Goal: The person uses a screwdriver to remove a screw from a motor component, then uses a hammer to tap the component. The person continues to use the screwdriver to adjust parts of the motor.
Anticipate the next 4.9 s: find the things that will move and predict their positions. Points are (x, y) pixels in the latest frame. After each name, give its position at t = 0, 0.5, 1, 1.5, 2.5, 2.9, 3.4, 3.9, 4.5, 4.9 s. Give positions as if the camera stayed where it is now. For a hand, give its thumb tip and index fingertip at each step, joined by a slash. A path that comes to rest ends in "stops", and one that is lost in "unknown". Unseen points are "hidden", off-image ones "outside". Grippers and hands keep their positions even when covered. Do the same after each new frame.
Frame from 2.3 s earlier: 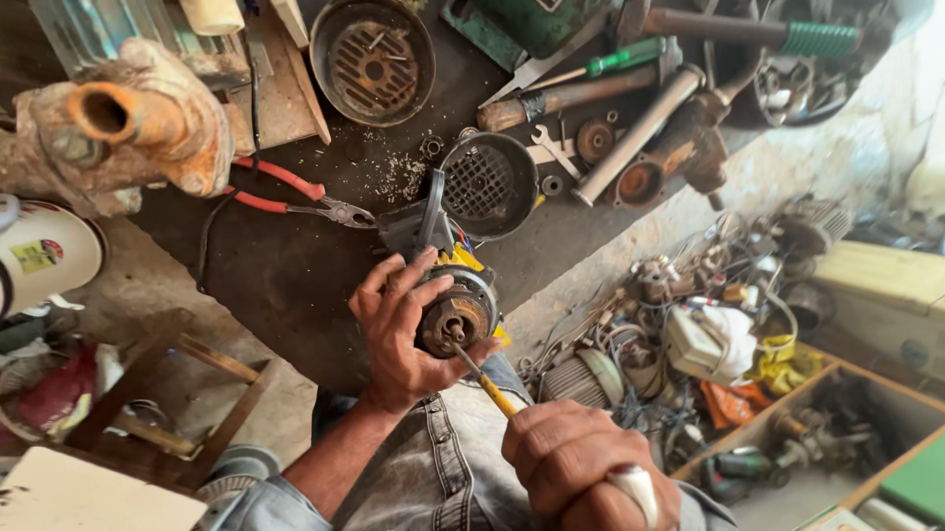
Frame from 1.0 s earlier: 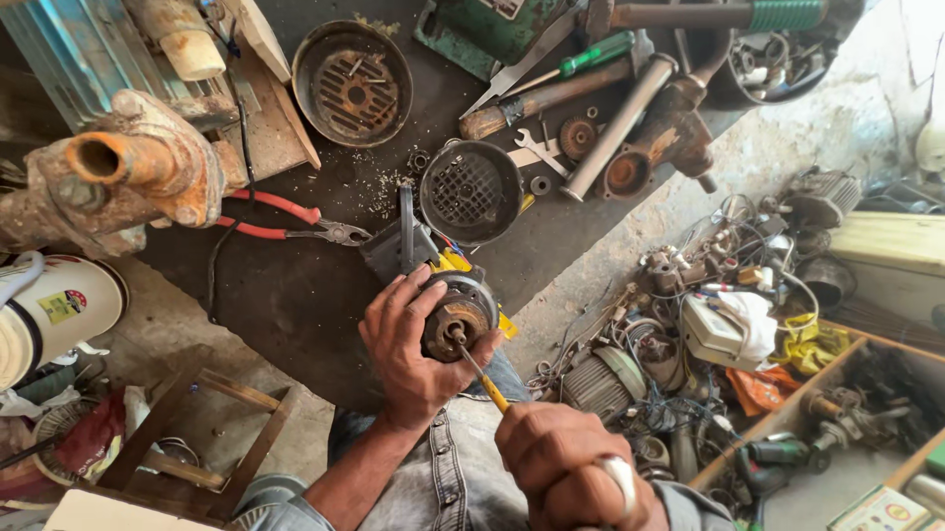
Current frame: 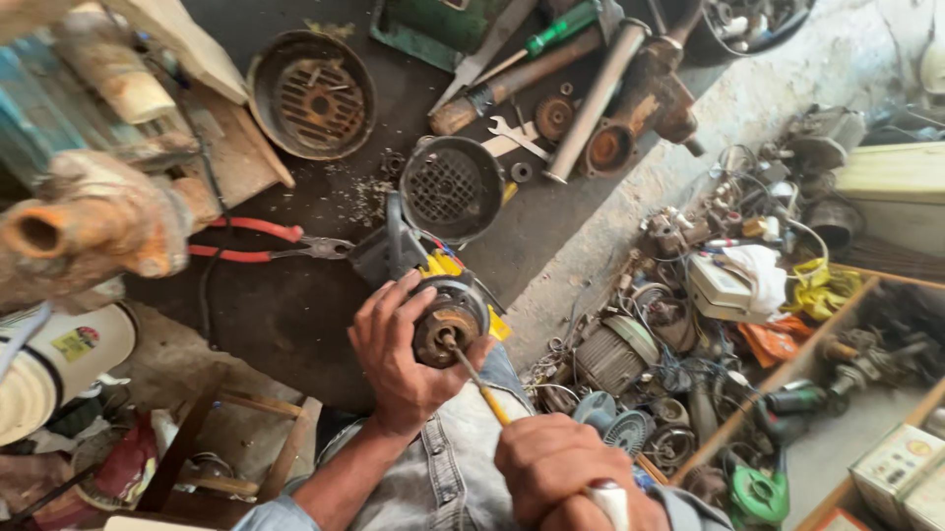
screwdriver with yellow shaft and green handle: (499, 413) (491, 445) (507, 396) (507, 402) (485, 419) (470, 419) (512, 418) (472, 423) stops
left hand: (489, 335)/(428, 290) (488, 347)/(428, 305) (489, 336)/(429, 290) (480, 333)/(430, 293) (492, 346)/(440, 297) (492, 344)/(439, 292) (481, 347)/(431, 288) (478, 354)/(429, 299) (483, 351)/(433, 293) (472, 342)/(434, 297)
right hand: (553, 522)/(552, 516) (522, 505)/(536, 515) (618, 476)/(602, 487) (550, 462)/(572, 464) (515, 499)/(523, 507) (499, 519)/(514, 517) outside (493, 487)/(516, 502) (502, 512)/(492, 523) (489, 516)/(487, 515)

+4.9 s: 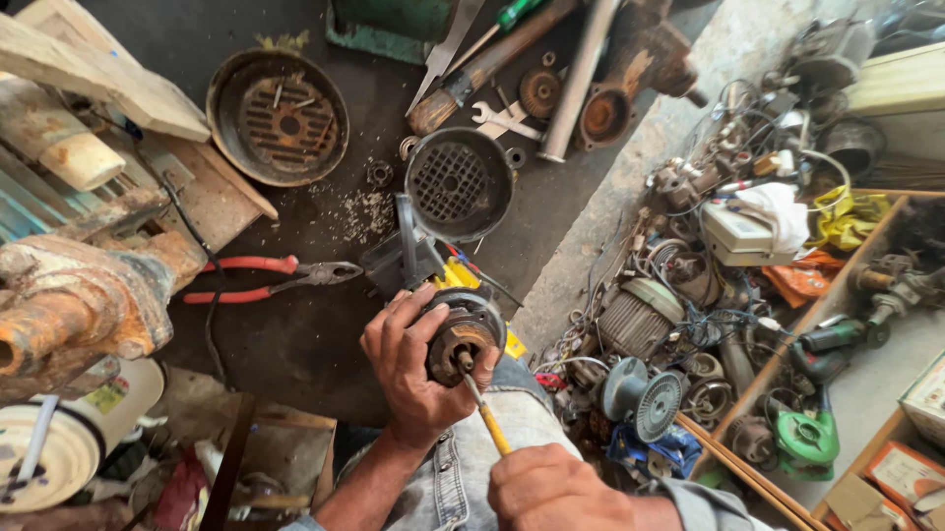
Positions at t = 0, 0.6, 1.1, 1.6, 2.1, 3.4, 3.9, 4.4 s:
screwdriver with yellow shaft and green handle: (498, 437) (502, 443) (499, 452) (475, 482) (487, 459) (660, 194) (652, 306) (581, 426)
left hand: (491, 347)/(443, 308) (503, 361)/(446, 311) (505, 375)/(445, 319) (496, 373)/(443, 326) (496, 375)/(436, 327) (492, 380)/(427, 388) (497, 404)/(451, 404) (551, 427)/(542, 412)
right hand: outside outside outside outside outside (755, 143)/(731, 164) (778, 251)/(735, 264) (706, 363)/(677, 390)

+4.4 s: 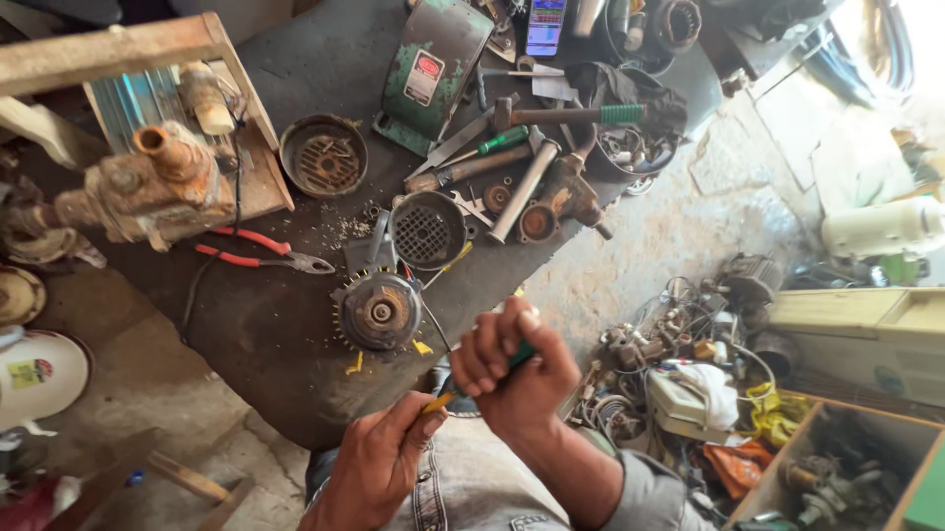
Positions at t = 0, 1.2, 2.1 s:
screwdriver with yellow shaft and green handle: (455, 392) (425, 286) (426, 348)
left hand: (436, 416)/(433, 406) (424, 334)/(337, 292) (446, 343)/(373, 298)
right hand: (533, 316)/(519, 349) (515, 259)/(515, 285) (472, 340)/(494, 359)

